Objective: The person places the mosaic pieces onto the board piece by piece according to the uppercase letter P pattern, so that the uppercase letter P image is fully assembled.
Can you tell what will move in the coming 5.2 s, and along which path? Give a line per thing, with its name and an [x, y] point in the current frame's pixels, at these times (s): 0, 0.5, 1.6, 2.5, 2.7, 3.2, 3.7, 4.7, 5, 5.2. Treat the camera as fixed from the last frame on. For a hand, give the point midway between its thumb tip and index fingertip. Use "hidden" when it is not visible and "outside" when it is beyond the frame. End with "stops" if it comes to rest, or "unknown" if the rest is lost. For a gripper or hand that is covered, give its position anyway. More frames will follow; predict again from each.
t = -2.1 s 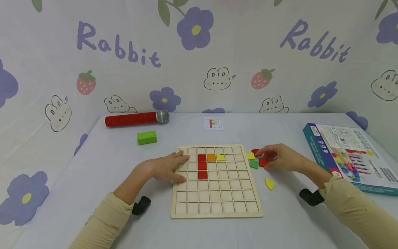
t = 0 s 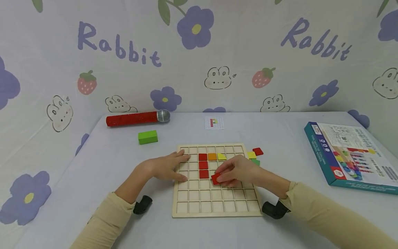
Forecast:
red square mosaic tile: [216, 179] [207, 182] [204, 184] stops
red square mosaic tile: [258, 151] [258, 151] [258, 151] [258, 151] [258, 151] [258, 151] [259, 153] [263, 149] [257, 153] [251, 160]
right hand: [218, 171] [209, 175] [213, 171] [251, 139] [254, 135] [252, 138] [254, 147] [259, 147] [254, 151] [249, 156]

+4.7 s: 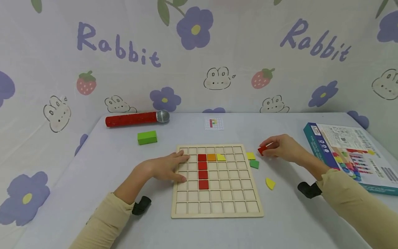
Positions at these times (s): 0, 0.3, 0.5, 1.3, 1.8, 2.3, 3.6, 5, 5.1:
red square mosaic tile: [262, 149] [256, 154] [250, 161] [222, 184] [209, 192] [204, 194] stops
right hand: [258, 148] [254, 151] [248, 156] [223, 177] [211, 184] [208, 186] [237, 156] [251, 158] [251, 158]

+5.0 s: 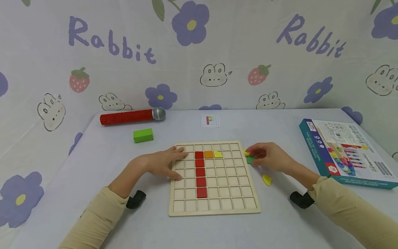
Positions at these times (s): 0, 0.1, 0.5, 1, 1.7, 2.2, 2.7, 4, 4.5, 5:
green square mosaic tile: [250, 160] [251, 160] [253, 162] [255, 159] [237, 162] [219, 167] [211, 170] stops
right hand: [248, 155] [248, 155] [249, 157] [253, 156] [238, 157] [222, 162] [215, 164] [231, 152] [246, 159] [258, 167]

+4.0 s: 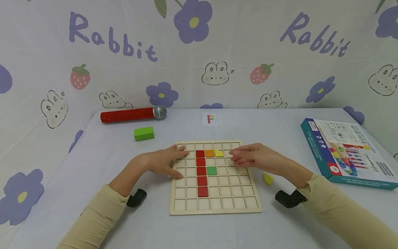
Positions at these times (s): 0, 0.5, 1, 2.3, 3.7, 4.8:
yellow quarter-circle mosaic tile: [268, 179] [268, 179] [272, 181] [275, 172] [225, 167] [221, 170]
right hand: [233, 151] [247, 159] [260, 166] [268, 164] [227, 161] [224, 162]

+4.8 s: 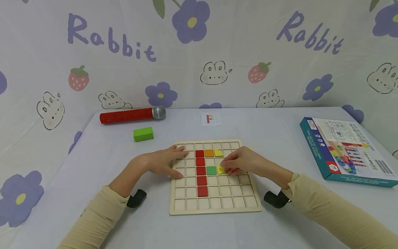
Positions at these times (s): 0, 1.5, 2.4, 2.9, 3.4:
yellow square mosaic tile: [248, 151] [248, 151] [252, 152] [248, 146] [232, 154]
right hand: [223, 162] [242, 137] [247, 148] [247, 143] [233, 150]

